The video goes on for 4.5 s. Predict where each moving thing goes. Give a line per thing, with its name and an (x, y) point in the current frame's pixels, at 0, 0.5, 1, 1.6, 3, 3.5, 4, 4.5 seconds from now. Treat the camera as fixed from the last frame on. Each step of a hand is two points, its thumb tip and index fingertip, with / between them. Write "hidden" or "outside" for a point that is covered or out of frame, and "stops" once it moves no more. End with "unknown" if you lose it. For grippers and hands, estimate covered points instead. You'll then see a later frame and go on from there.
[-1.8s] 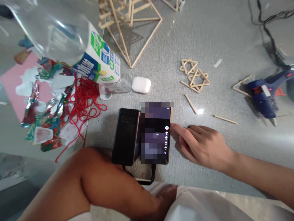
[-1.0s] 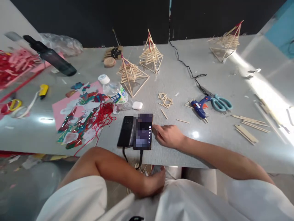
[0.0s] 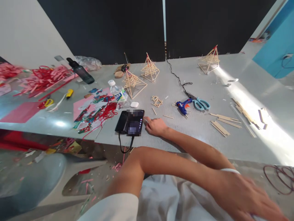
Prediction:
short wooden stick: (154, 111) (154, 111) (154, 111) (155, 112) (167, 111) (167, 113) (158, 114) (158, 115)
short wooden stick: (168, 117) (168, 117) (168, 117) (168, 117) (168, 117) (167, 116) (158, 115) (158, 116)
right hand: (147, 125)/(145, 117) (147, 124)/(146, 119) (151, 119)/(150, 116) (158, 108)/(160, 109) (169, 109)/(172, 112) (171, 115)/(172, 116) (163, 113)/(165, 117) (162, 115)/(164, 118)

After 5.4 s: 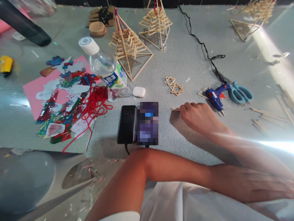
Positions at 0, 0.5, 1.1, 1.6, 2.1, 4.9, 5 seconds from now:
left hand: (263, 195)/(291, 197) (259, 196)/(291, 197) (259, 195)/(289, 195) (258, 194)/(288, 195) (257, 193)/(287, 195) (252, 192)/(286, 194) (256, 194)/(288, 195)
right hand: (187, 111)/(186, 114) (189, 112)/(187, 114) (162, 126)/(156, 115) stops

